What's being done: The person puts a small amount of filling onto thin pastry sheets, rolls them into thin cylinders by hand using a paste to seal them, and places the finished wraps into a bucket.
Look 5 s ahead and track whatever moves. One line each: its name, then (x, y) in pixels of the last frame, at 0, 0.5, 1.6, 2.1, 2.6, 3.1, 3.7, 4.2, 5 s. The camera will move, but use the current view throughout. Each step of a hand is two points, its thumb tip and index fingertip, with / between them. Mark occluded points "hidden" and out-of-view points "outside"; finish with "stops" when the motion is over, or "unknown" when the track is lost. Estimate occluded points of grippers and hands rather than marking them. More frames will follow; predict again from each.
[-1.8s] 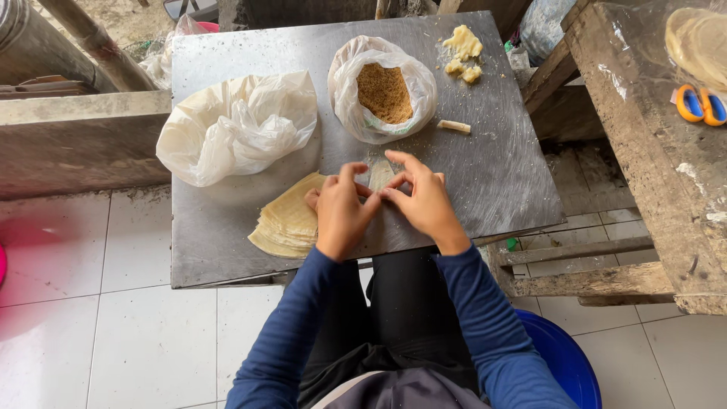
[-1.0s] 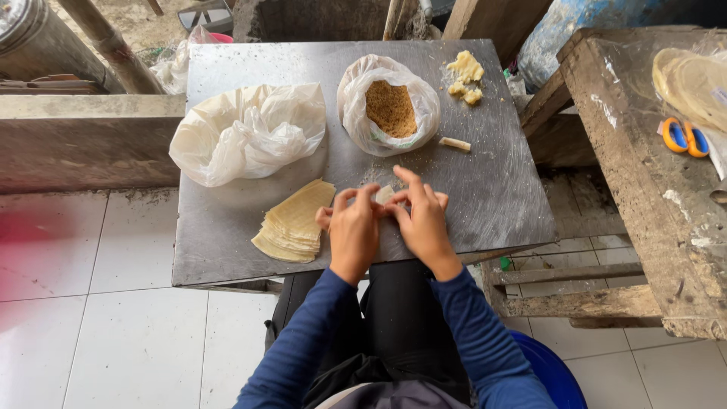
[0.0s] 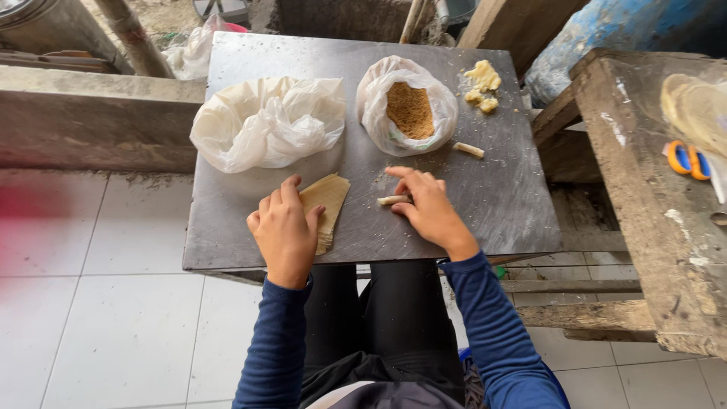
thin pastry wrapper: (393, 200) (479, 142) stops
thin pastry wrapper: hidden hidden (367, 179) (403, 201) (404, 198) (402, 194) (405, 195) (404, 196) (396, 196)
left hand: (322, 208)/(295, 179) (293, 207)/(284, 188) (286, 217)/(272, 196) (364, 217)/(365, 191) (391, 223)/(399, 206) (392, 222)/(401, 205) (391, 216)/(391, 196) (388, 214)/(385, 194) (383, 212)/(376, 193)
right hand: (396, 208)/(394, 172) (391, 189)/(404, 161) (375, 159)/(386, 132) (428, 196)/(417, 167) (429, 187)/(410, 169) (410, 194)/(396, 174) (411, 131)/(413, 121) (415, 126)/(410, 124) (393, 204)/(397, 199)

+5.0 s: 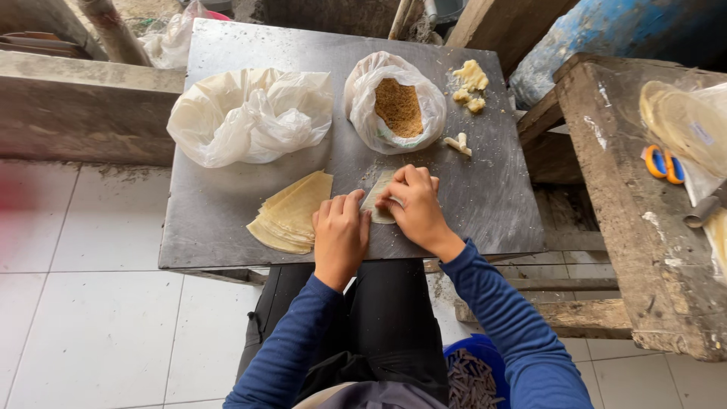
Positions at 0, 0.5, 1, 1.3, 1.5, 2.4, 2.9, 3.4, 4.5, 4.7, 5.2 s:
thin pastry wrapper: (382, 197) (389, 201) (387, 199) (389, 202) (389, 200) (392, 199) (396, 195) (401, 191) (393, 196) stops
left hand: (368, 213)/(361, 193) (368, 213)/(369, 194) (368, 213)/(363, 183) (370, 216)/(354, 183) (365, 216)/(357, 180) (371, 211)/(358, 180) (382, 210)/(369, 178) (393, 219)/(394, 189) (386, 201)/(390, 175) (391, 212)/(394, 183) (387, 206)/(389, 178)
right hand: (378, 204)/(382, 199) (423, 219)/(409, 203) (398, 214)/(404, 209) (398, 214)/(412, 202) (398, 215)/(412, 202) (401, 217)/(408, 199) (401, 216)/(409, 197) (402, 213)/(412, 195) (393, 207)/(393, 181) (400, 213)/(402, 184) (397, 209)/(401, 185)

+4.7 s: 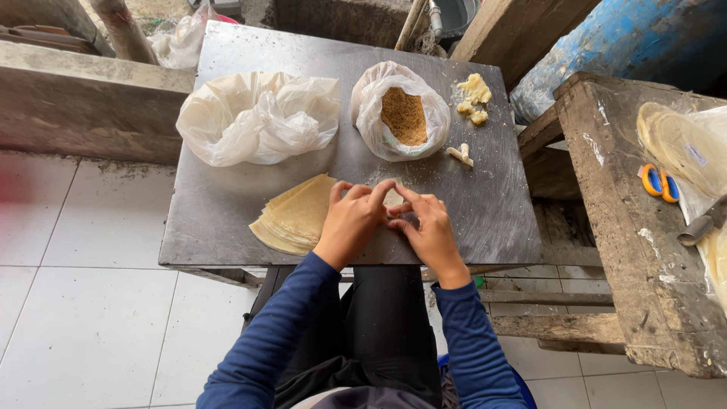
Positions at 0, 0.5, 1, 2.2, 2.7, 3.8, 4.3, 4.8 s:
thin pastry wrapper: (393, 201) (390, 198) (388, 195) hidden (378, 202) (474, 155) stops
left hand: (386, 212)/(390, 183) (382, 206)/(385, 179) (380, 199)/(383, 174) (379, 173)/(368, 141) (292, 195)/(274, 168) (263, 214)/(257, 189) (269, 218)/(255, 194) (285, 218)/(262, 192)
right hand: (395, 214)/(397, 184) (391, 210)/(397, 186) (393, 206)/(402, 180) (381, 170)/(402, 154) (381, 202)/(382, 182) (333, 221)/(337, 195) (300, 212)/(296, 195) (301, 212)/(296, 193)

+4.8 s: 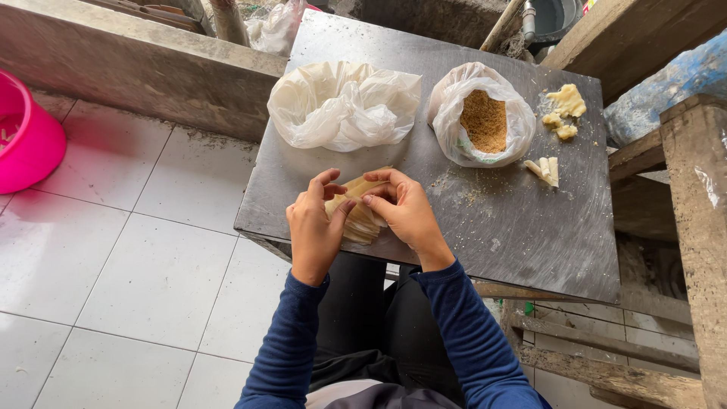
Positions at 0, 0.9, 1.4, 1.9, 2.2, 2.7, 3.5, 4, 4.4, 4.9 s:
thin pastry wrapper: hidden (366, 192) (491, 162) (454, 187) (460, 188) (460, 188) (462, 189) (460, 197) (455, 194) (461, 191)
left hand: (352, 201)/(336, 173) (346, 200)/(333, 170) (331, 195)/(316, 167) (370, 206)/(363, 176) (444, 225)/(459, 200) (446, 220)/(470, 198) (441, 224)/(461, 205) stops
right hand: (367, 198)/(364, 179) (351, 206)/(361, 177) (495, 160)/(504, 140) (442, 202)/(445, 181) (532, 176)/(532, 158) (557, 102)/(550, 89) (522, 172)/(496, 158) (480, 185)/(468, 168) (466, 187)/(454, 167) (492, 170)/(486, 163)

